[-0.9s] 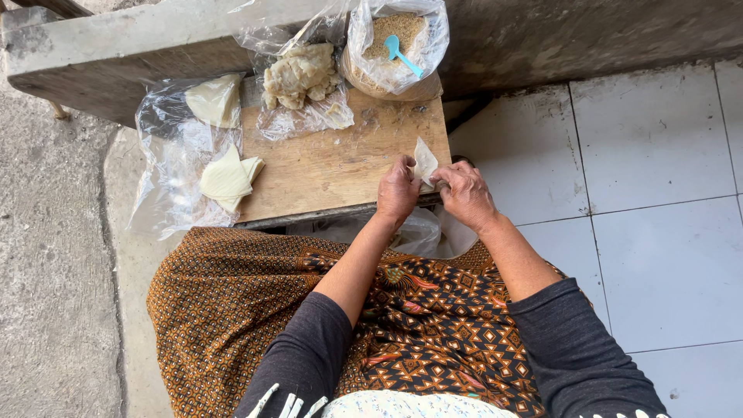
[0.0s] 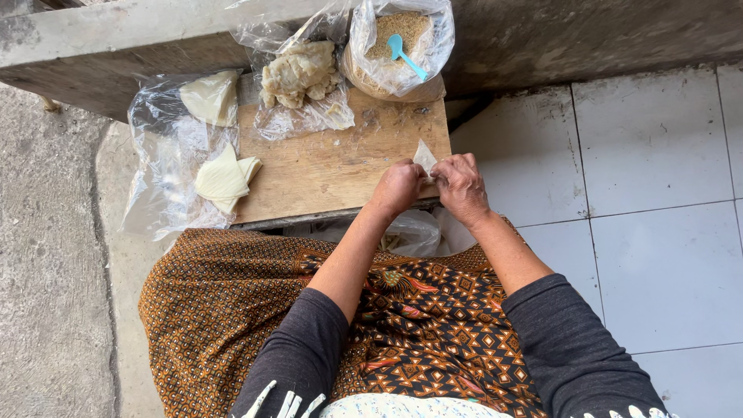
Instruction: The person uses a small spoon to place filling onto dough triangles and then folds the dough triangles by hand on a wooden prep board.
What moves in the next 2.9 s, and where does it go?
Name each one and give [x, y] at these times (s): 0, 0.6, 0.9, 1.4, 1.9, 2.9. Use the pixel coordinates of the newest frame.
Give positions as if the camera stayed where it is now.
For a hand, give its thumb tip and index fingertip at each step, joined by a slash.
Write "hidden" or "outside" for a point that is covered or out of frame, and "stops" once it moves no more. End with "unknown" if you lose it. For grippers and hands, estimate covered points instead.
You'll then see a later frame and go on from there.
left hand: [422, 178]/[423, 176] [421, 172]/[417, 174] [420, 174]/[419, 173] [418, 170]/[417, 163] [415, 172]/[417, 168] [419, 182]/[414, 151]
right hand: [439, 176]/[435, 172] [437, 177]/[441, 174] [440, 169]/[437, 167] [434, 172]/[442, 164] [437, 169]/[438, 164] [429, 179]/[428, 152]

